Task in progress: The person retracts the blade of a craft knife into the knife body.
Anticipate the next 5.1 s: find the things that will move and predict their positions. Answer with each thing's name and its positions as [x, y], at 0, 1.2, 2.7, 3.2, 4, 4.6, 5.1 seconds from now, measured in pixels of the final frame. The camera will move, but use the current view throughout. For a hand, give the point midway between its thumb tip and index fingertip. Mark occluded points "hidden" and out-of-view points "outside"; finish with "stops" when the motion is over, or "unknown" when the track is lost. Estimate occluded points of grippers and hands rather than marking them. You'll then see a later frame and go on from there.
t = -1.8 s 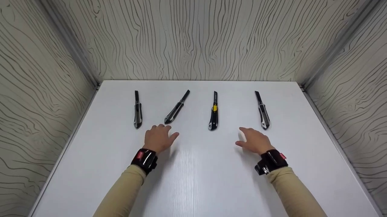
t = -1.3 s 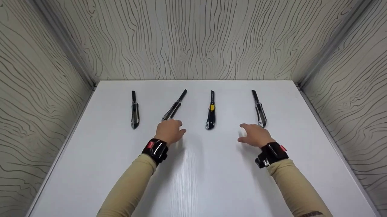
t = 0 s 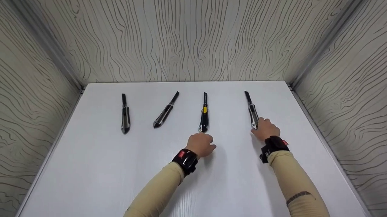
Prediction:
silver and black craft knife: [253, 113] [252, 113] [211, 120] [204, 124] [201, 123] [206, 132] [208, 134]
left hand: [217, 150] [210, 149] [210, 136] [213, 139] [209, 137] [210, 145] [211, 148]
right hand: [261, 132] [259, 133] [225, 139] [218, 142] [212, 140] [211, 129] [211, 131]

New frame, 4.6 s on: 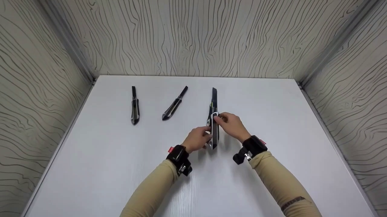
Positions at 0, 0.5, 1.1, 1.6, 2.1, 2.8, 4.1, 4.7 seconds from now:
left hand: [218, 139] [218, 142] [221, 151] [218, 150] [218, 152] [215, 151] stops
right hand: [220, 123] [219, 125] [219, 122] [218, 122] [216, 124] [214, 125] [212, 127] [213, 128]

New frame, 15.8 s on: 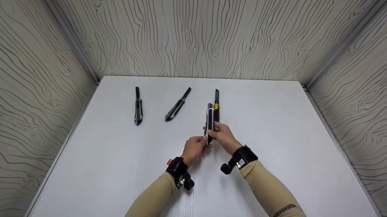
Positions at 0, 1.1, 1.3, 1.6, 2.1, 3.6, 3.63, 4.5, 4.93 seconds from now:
silver and black craft knife: [210, 123] [209, 123] [210, 123] [212, 124] [220, 124] [242, 122] [242, 122] [258, 123] [263, 123]
left hand: [213, 145] [213, 146] [213, 146] [216, 146] [224, 146] [245, 147] [244, 146] [230, 145] [226, 144]
right hand: [212, 133] [212, 133] [213, 133] [214, 134] [223, 133] [247, 132] [247, 132] [263, 132] [270, 132]

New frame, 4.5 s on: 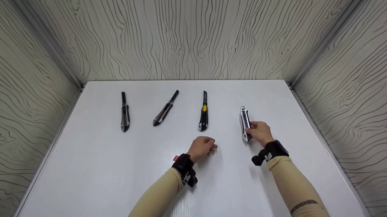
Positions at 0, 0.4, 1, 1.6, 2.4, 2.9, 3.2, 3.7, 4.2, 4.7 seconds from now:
silver and black craft knife: [246, 123] [251, 123] [252, 125] stops
left hand: [219, 147] [215, 146] [213, 146] [208, 143] [189, 138] [187, 138] [188, 139] [188, 140] [189, 140] [199, 140]
right hand: [252, 131] [258, 132] [259, 132] [263, 131] [227, 124] [214, 119] [209, 120] stops

